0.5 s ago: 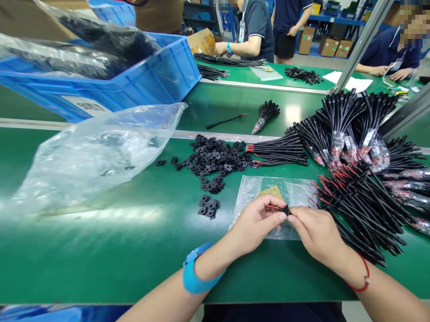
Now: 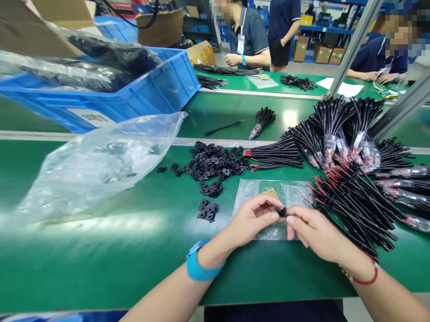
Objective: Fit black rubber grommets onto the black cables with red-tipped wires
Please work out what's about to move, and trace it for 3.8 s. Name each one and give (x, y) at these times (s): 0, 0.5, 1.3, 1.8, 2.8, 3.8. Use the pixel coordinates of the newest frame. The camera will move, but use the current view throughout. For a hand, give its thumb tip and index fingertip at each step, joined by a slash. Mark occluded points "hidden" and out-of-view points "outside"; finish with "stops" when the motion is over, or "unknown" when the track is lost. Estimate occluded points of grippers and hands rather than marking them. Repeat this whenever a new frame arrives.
black cable with red-tipped wires: (290, 215) (351, 197) hidden hidden hidden hidden
black cable with red-tipped wires: hidden hidden (271, 172) (285, 190) (283, 204) (287, 211)
black rubber grommet: hidden hidden hidden hidden (267, 199) (278, 208)
left hand: (280, 214)/(281, 206) (226, 175)/(226, 169) (222, 181)/(221, 175) (231, 182)/(232, 176) (266, 206)/(273, 200) (281, 214)/(273, 209)
right hand: (289, 218)/(289, 233) (351, 197)/(353, 190) (273, 170)/(273, 172) (294, 194)/(283, 180) (289, 208)/(284, 207) (291, 216)/(288, 217)

